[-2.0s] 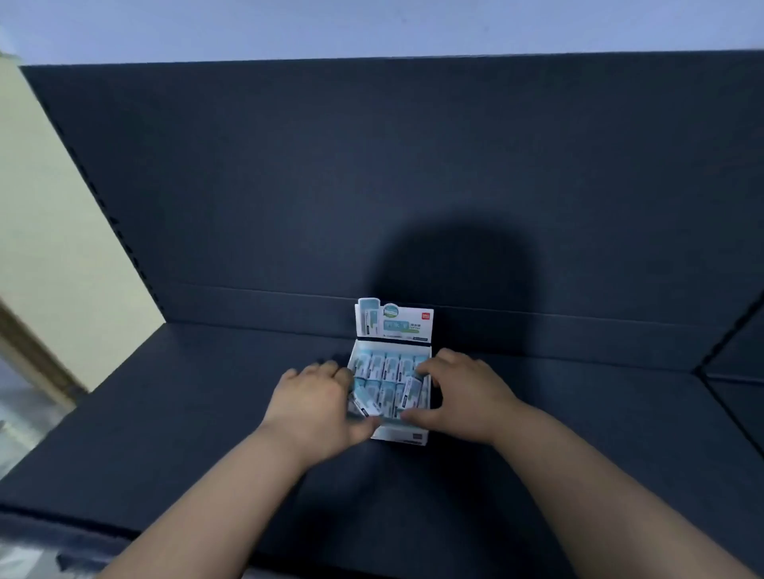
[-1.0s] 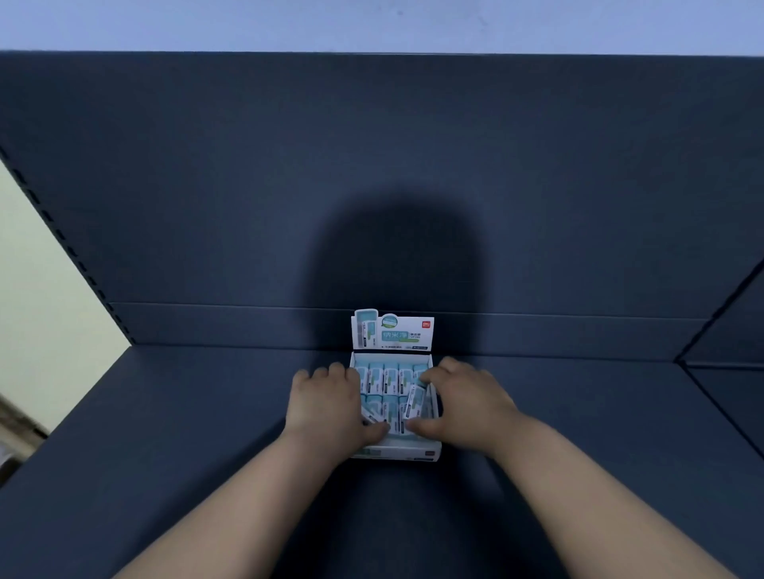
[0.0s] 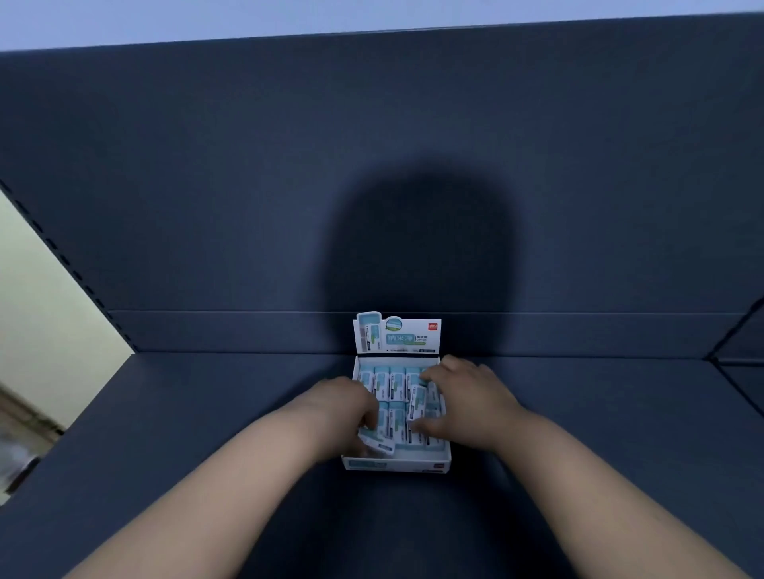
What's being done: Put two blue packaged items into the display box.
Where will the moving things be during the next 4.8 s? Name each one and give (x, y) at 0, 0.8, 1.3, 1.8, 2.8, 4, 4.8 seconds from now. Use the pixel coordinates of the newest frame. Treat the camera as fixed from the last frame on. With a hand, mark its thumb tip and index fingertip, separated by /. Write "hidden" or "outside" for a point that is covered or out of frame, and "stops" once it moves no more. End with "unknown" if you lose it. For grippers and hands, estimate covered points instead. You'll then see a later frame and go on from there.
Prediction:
blue packaged eraser: (417, 402) (416, 418) (412, 430) (415, 442) (417, 439) (413, 454) (421, 453)
left hand: (370, 444)/(376, 416) (358, 431)/(367, 434) (404, 410)/(410, 376) (377, 465)/(400, 442) (391, 418)/(397, 391) (376, 446)/(362, 424) (387, 396)/(379, 378)
right hand: (405, 420)/(412, 366) (412, 434)/(404, 374) (416, 441)/(392, 387) (417, 440)/(409, 407) (421, 437)/(420, 418) (429, 435)/(427, 430) (424, 408)/(433, 372)

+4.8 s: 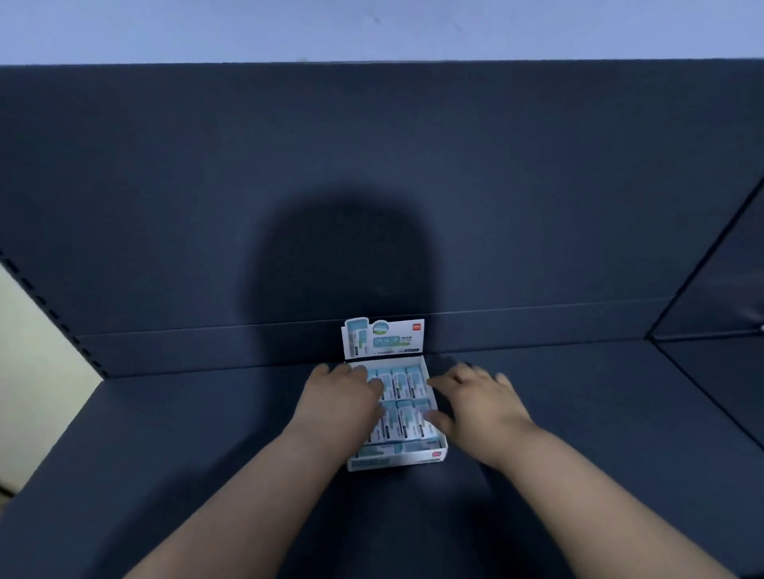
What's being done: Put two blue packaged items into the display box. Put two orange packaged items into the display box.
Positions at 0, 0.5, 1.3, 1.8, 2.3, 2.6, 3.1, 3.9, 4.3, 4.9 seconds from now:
left hand: (385, 395)/(374, 379) (514, 429)/(494, 399) outside outside outside outside outside outside outside outside
right hand: (421, 402)/(423, 369) (529, 432)/(535, 386) outside outside outside outside outside outside outside outside

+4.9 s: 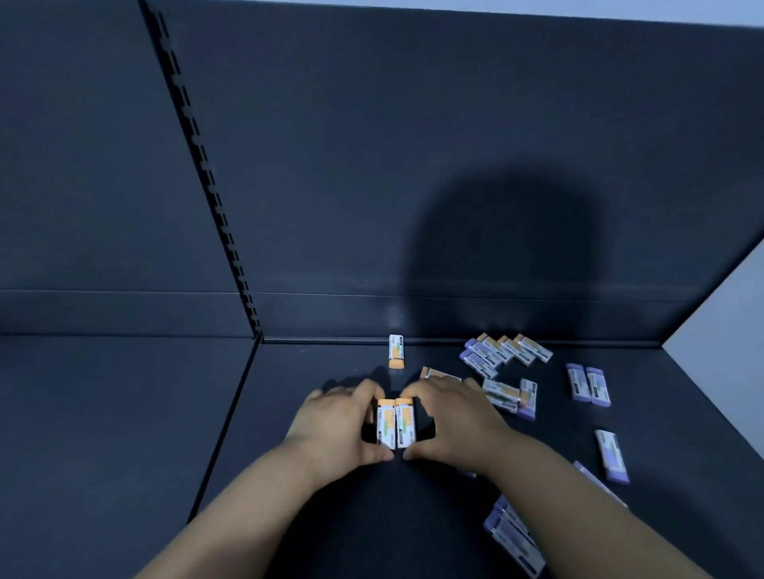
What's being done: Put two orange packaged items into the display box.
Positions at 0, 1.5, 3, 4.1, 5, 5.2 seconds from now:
orange packaged eraser: (386, 424) (321, 431) outside outside outside outside
orange packaged eraser: (405, 423) (341, 428) outside outside outside outside
left hand: (395, 445)/(385, 391) (335, 449)/(326, 387) outside outside outside outside
right hand: (396, 449)/(397, 392) (331, 459)/(327, 400) outside outside outside outside

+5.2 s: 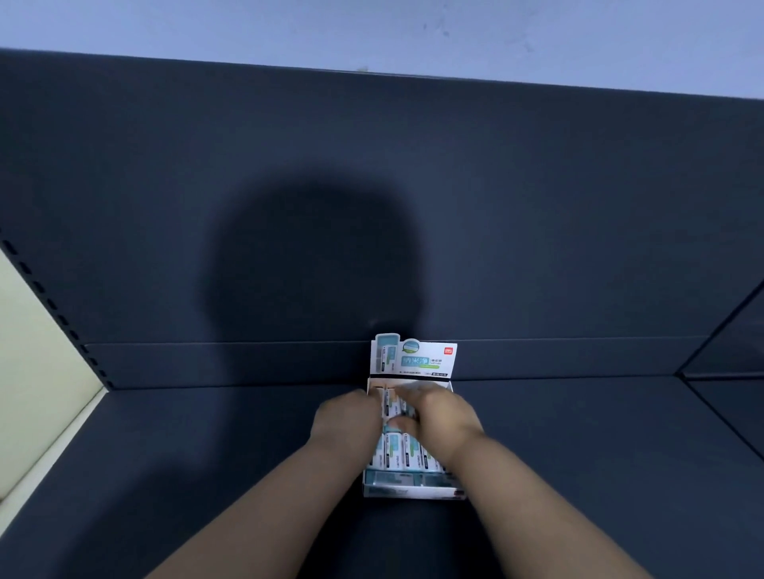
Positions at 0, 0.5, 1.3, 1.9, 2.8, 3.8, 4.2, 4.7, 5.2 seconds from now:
orange packaged eraser: (376, 400) hidden hidden (393, 419) stops
left hand: (372, 410)/(374, 391) (393, 405)/(384, 372) (508, 427)/(492, 363) outside outside outside outside outside outside
right hand: (388, 413)/(391, 382) (399, 416)/(411, 375) (510, 448)/(505, 388) outside outside outside outside outside outside

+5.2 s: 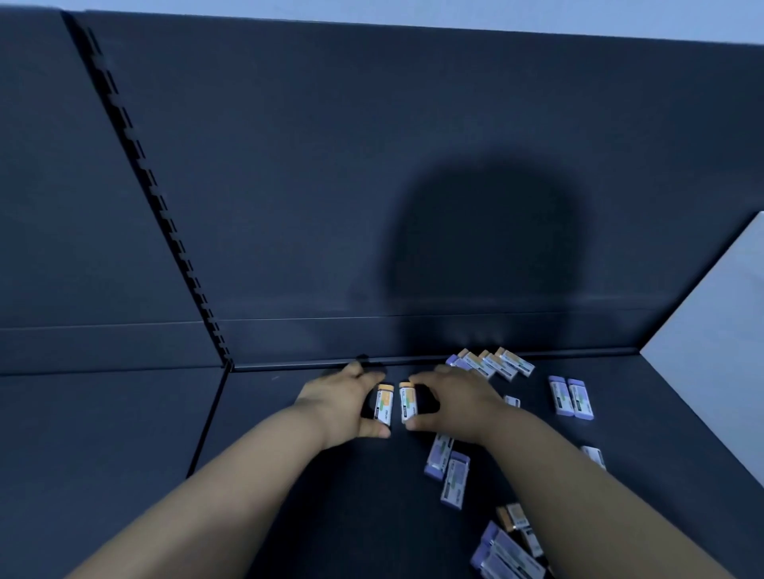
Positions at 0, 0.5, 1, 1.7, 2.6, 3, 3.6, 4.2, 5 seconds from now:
orange packaged eraser: (383, 404) (377, 404) (372, 424) (137, 516) outside outside outside outside outside
orange packaged eraser: (408, 401) (395, 403) (393, 422) (170, 504) outside outside outside outside outside
left hand: (393, 429)/(387, 366) (390, 431)/(381, 376) (390, 450)/(375, 386) (148, 548)/(130, 462) outside outside outside outside outside
right hand: (403, 418)/(404, 370) (388, 422)/(392, 381) (389, 446)/(384, 398) (148, 547)/(163, 473) outside outside outside outside outside

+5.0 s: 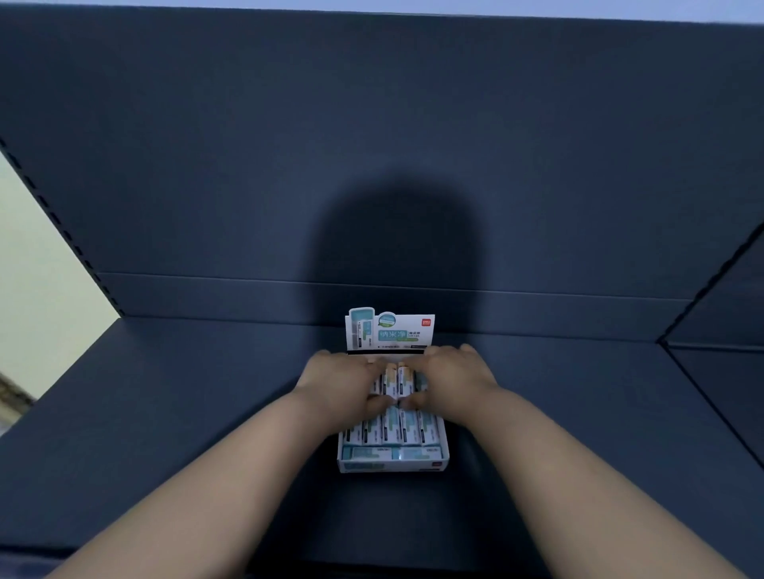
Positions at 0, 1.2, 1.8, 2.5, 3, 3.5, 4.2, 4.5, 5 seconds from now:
left hand: (398, 387)/(395, 348) (393, 387)/(385, 349) (503, 417)/(506, 381) (762, 483)/(723, 416) outside outside outside outside outside
right hand: (396, 395)/(393, 360) (403, 389)/(407, 350) (485, 404)/(495, 355) outside outside outside outside outside outside

